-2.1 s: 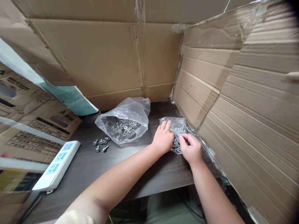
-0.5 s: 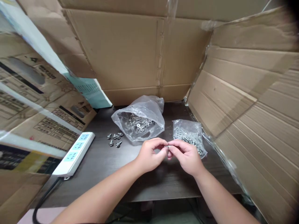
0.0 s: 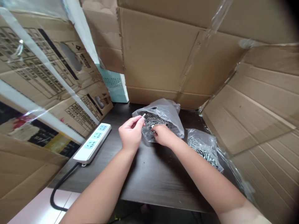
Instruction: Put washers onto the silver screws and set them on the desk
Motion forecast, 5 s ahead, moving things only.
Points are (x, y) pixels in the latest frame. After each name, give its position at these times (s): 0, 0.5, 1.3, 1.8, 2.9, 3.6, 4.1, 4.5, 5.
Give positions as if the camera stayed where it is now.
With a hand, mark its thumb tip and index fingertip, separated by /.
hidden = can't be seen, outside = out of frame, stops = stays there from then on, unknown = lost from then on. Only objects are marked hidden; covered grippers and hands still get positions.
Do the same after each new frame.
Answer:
silver screw: (143, 116) (149, 120) (151, 127) (147, 119) (158, 125) (169, 136) (173, 140) (171, 140) (171, 140)
small metal washer: hidden hidden hidden hidden (160, 132) (176, 137) (176, 139) (174, 140) (173, 140)
left hand: (144, 118)/(142, 116) (149, 123)/(148, 121) (152, 128)/(153, 129) (147, 121)/(147, 120) (157, 127)/(155, 125) (169, 139)/(166, 138) (173, 142)/(170, 141) (172, 140)/(171, 141) (171, 140)/(170, 140)
right hand: (155, 135)/(153, 137) (153, 135)/(149, 134) (155, 129)/(152, 132) (157, 130)/(154, 131) (161, 135)/(159, 123) (177, 139)/(177, 134) (177, 141)/(177, 137) (175, 142)/(175, 138) (175, 142)/(174, 138)

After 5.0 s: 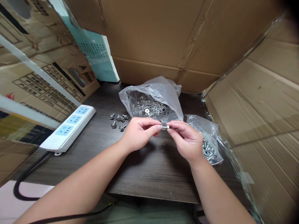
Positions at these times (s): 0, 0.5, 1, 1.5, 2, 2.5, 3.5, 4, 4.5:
right hand: (170, 131)/(168, 126) (171, 130)/(169, 127) (169, 131)/(168, 123) (170, 130)/(168, 126) (169, 129)/(168, 123) (173, 124)/(167, 124) (170, 122)/(167, 136) (166, 129)/(164, 133) (166, 131)/(164, 128)

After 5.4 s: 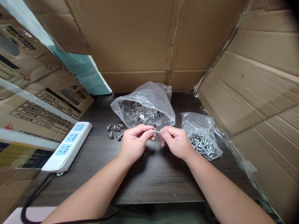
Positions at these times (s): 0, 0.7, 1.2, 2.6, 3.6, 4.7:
right hand: (160, 131)/(161, 142) (159, 136)/(159, 132) (159, 136)/(159, 130) (161, 133)/(162, 139) (161, 132)/(164, 142) (160, 134)/(160, 137)

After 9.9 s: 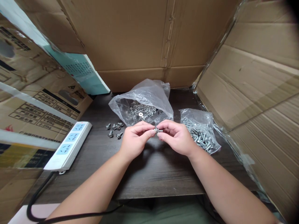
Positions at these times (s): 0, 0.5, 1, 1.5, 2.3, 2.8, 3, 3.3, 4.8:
right hand: (158, 134)/(157, 130) (159, 131)/(158, 129) (159, 128)/(159, 136) (158, 131)/(158, 137) (158, 130)/(158, 136) (158, 132)/(156, 132) (157, 130)/(156, 133) (158, 127)/(158, 135) (157, 132)/(158, 138)

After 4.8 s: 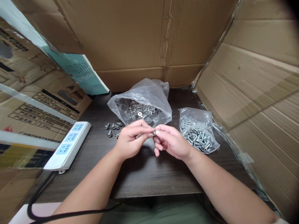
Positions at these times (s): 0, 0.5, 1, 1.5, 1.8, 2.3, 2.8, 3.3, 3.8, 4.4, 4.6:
silver screw: (154, 133) (156, 133) (153, 132) (156, 134) (156, 134) (156, 137) (156, 135) (156, 138) (152, 136) (105, 134) (107, 136)
small metal washer: (154, 133) (156, 133) (153, 132) (156, 134) (156, 134) (156, 137) (156, 135) (156, 138) (152, 136) (105, 134) (107, 136)
left hand: (153, 135)/(158, 132) (154, 136)/(157, 133) (153, 134)/(155, 132) (153, 136)/(156, 135) (152, 137)/(156, 134) (151, 141)/(156, 138) (156, 137)/(156, 136) (156, 139)/(155, 140) (156, 139)/(158, 133) (108, 134)/(106, 134) (107, 134)/(104, 136)
right hand: (155, 132)/(156, 137) (155, 129)/(155, 138) (154, 133)/(157, 141) (156, 131)/(159, 140) (155, 131)/(159, 139) (155, 135)/(160, 141) (156, 131)/(160, 141) (155, 134)/(160, 143) (152, 133)/(156, 141) (153, 132)/(154, 138) (153, 132)/(155, 138)

